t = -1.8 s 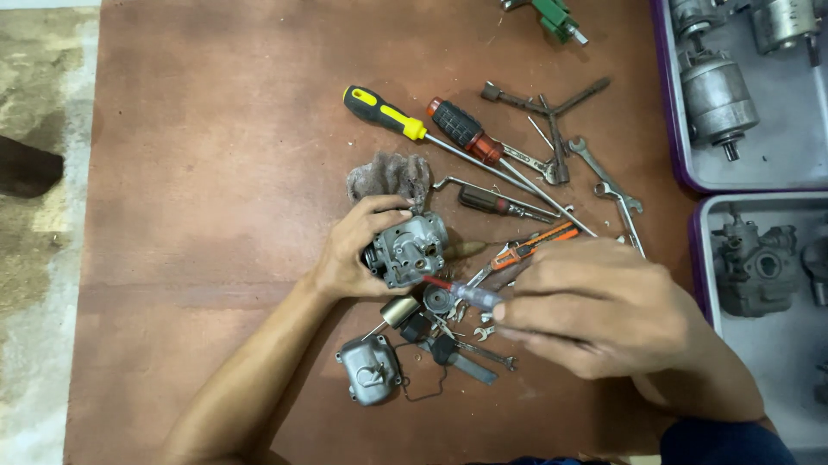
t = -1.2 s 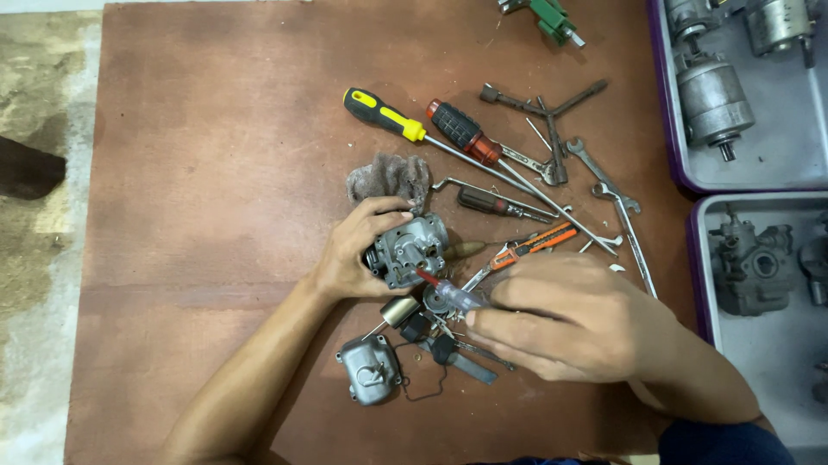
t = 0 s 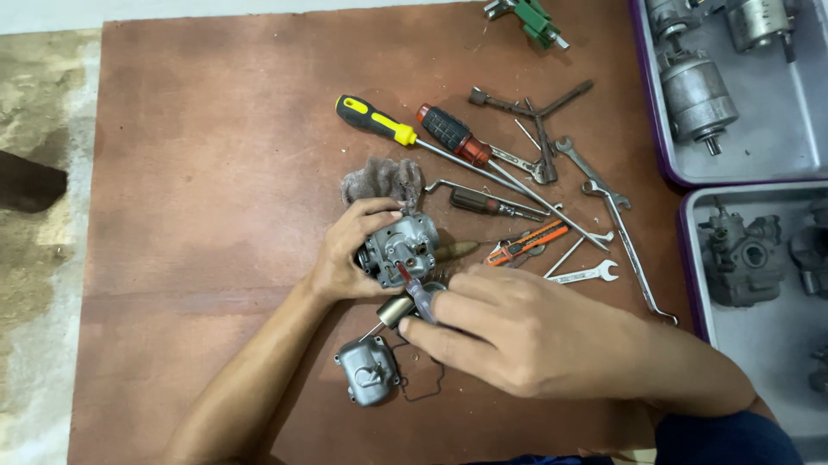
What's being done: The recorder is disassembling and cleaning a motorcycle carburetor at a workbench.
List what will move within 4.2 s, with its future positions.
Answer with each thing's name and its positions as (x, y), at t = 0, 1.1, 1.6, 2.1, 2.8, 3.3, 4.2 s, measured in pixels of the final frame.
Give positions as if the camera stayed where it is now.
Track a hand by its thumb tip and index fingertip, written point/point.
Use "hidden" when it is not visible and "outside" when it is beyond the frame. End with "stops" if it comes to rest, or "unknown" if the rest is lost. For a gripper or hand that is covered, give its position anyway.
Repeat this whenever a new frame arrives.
small screwdriver with clear and red handle: (420, 297) (417, 295) (424, 287) (412, 293) (408, 284) (415, 298) (412, 286)
right hand: (437, 345)/(404, 323) (420, 324)/(417, 311) (452, 323)/(426, 304) (416, 337)/(422, 333) (426, 358)/(413, 343) (423, 360)/(418, 346) (429, 345)/(424, 331)

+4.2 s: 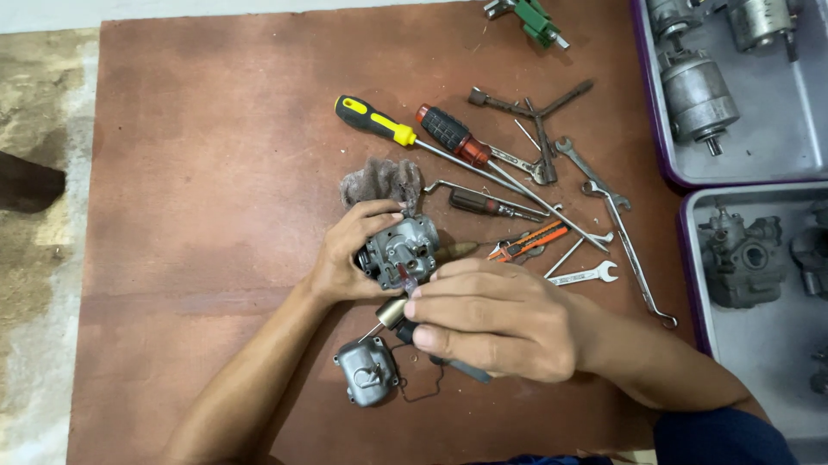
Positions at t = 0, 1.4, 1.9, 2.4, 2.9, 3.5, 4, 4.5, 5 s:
small screwdriver with clear and red handle: (411, 288) (408, 281) (417, 282) (422, 296) (424, 291) (494, 189) (464, 186) (476, 186) (488, 186)
right hand: (428, 347)/(423, 333) (427, 347)/(426, 338) (442, 347)/(427, 331) (427, 334)/(441, 322) (436, 329)/(453, 314) (479, 190)/(470, 173) (464, 196)/(458, 176) (467, 202)/(465, 168) (465, 237)/(439, 173)

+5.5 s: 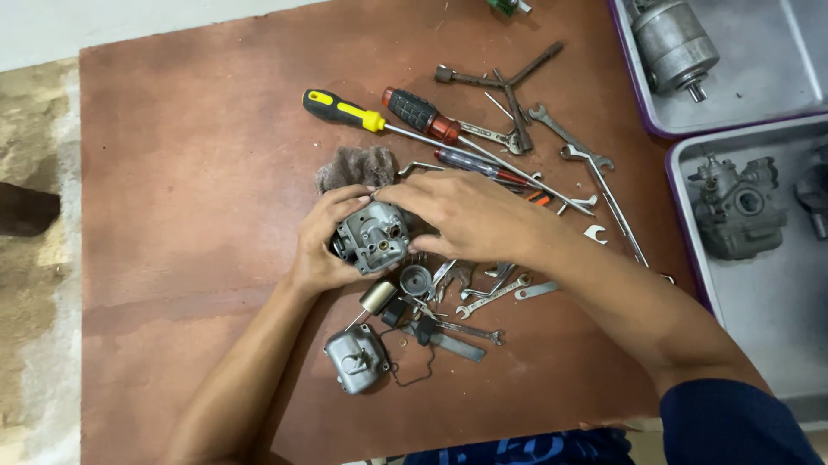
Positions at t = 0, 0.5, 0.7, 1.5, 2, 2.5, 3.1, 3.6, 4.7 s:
grey metal carburetor body: (373, 236) (369, 239) (370, 239) (368, 232) (350, 204) (359, 220) (379, 243) (390, 273) (322, 110)
left hand: (393, 264)/(368, 199) (392, 264)/(367, 200) (393, 263)/(367, 202) (391, 260)/(364, 193) (386, 236)/(340, 175) (389, 256)/(350, 188) (397, 264)/(369, 210) (408, 279)/(380, 229) (366, 121)/(295, 53)
right hand: (413, 246)/(372, 190) (408, 248)/(374, 196) (410, 247)/(375, 196) (411, 244)/(378, 191) (406, 222)/(378, 183) (405, 227)/(393, 202) (421, 242)/(406, 213) (442, 268)/(423, 241) (454, 191)/(449, 177)

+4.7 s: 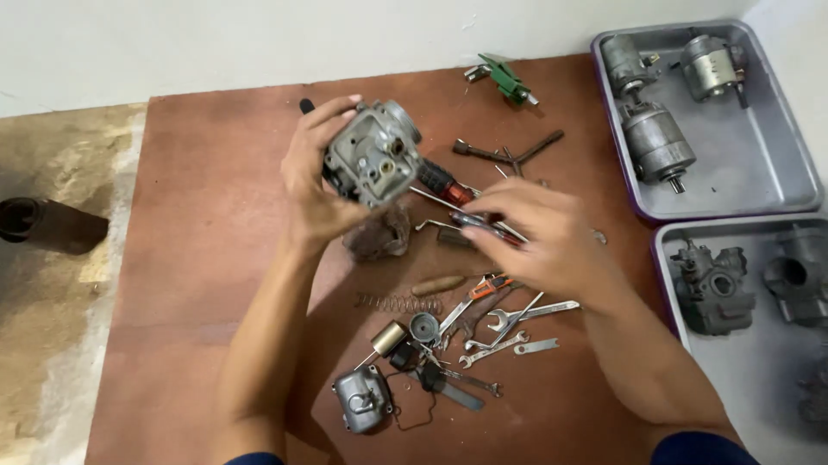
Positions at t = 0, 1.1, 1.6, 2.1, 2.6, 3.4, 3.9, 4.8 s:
grey metal carburetor body: (373, 155) (351, 158) (355, 162) (337, 161) (301, 150) (301, 152) (319, 153) (283, 148)
dirty grey-brown rag: (378, 234) (392, 204) (375, 199) (400, 212) (407, 213) (407, 212) (405, 212) (316, 200)
left hand: (405, 167)/(360, 112) (376, 174)/(339, 133) (379, 175)/(343, 139) (373, 171)/(322, 134) (254, 144)/(307, 132) (260, 149)/(307, 135) (295, 155)/(311, 135) (236, 149)/(298, 135)
right hand: (473, 225)/(470, 214) (394, 176)/(393, 171) (369, 190)/(375, 186) (401, 179)/(394, 169) (406, 185)/(400, 173) (408, 183)/(402, 173) (408, 185)/(405, 169) (317, 176)/(321, 171)

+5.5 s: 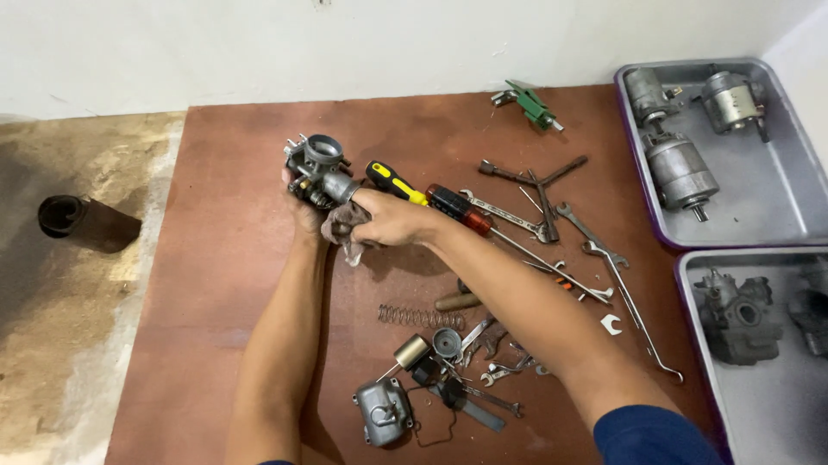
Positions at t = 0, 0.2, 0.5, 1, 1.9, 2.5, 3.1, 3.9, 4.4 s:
grey metal carburetor body: (320, 171) (317, 179) (319, 178) (321, 170) (318, 175) (303, 164) (291, 171) (314, 168) (316, 166)
dirty grey-brown rag: (345, 231) (349, 237) (353, 227) (363, 222) (365, 222) (375, 212) (336, 204) (356, 224) (363, 218)
left hand: (271, 207)/(318, 195) (273, 174)/(322, 166) (280, 170)/(324, 163) (278, 163)/(320, 157) (283, 167)/(323, 161) (255, 169)/(304, 168) (246, 173)/(299, 176) (232, 231)/(283, 223) (225, 230)/(278, 220)
right hand: (355, 250)/(331, 213) (356, 243)/(334, 209) (371, 240)/(347, 210) (376, 228)/(350, 198) (387, 230)/(352, 198) (391, 221)/(349, 175) (341, 196)/(337, 203) (356, 199)/(357, 185) (351, 209)/(361, 190)

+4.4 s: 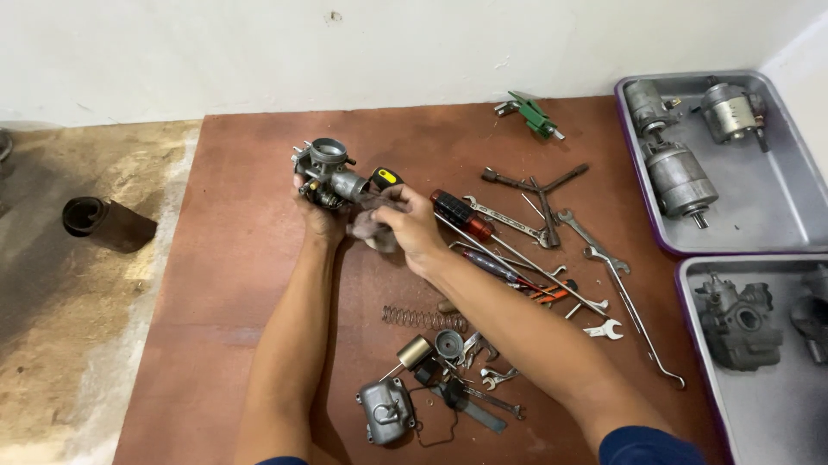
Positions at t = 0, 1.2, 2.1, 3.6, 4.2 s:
grey metal carburetor body: (327, 174) (324, 174) (334, 175) (294, 174) (337, 188)
dirty grey-brown rag: (373, 226) (361, 215) (364, 225) (402, 253) (417, 244)
left hand: (237, 236)/(289, 227) (234, 241)/(289, 225) (217, 255)/(277, 234) (264, 188)/(319, 167) (311, 187)/(346, 171)
right hand: (361, 216)/(371, 198) (354, 201)/(359, 192) (365, 222)/(345, 200) (414, 278)/(394, 235) (386, 249)/(388, 203)

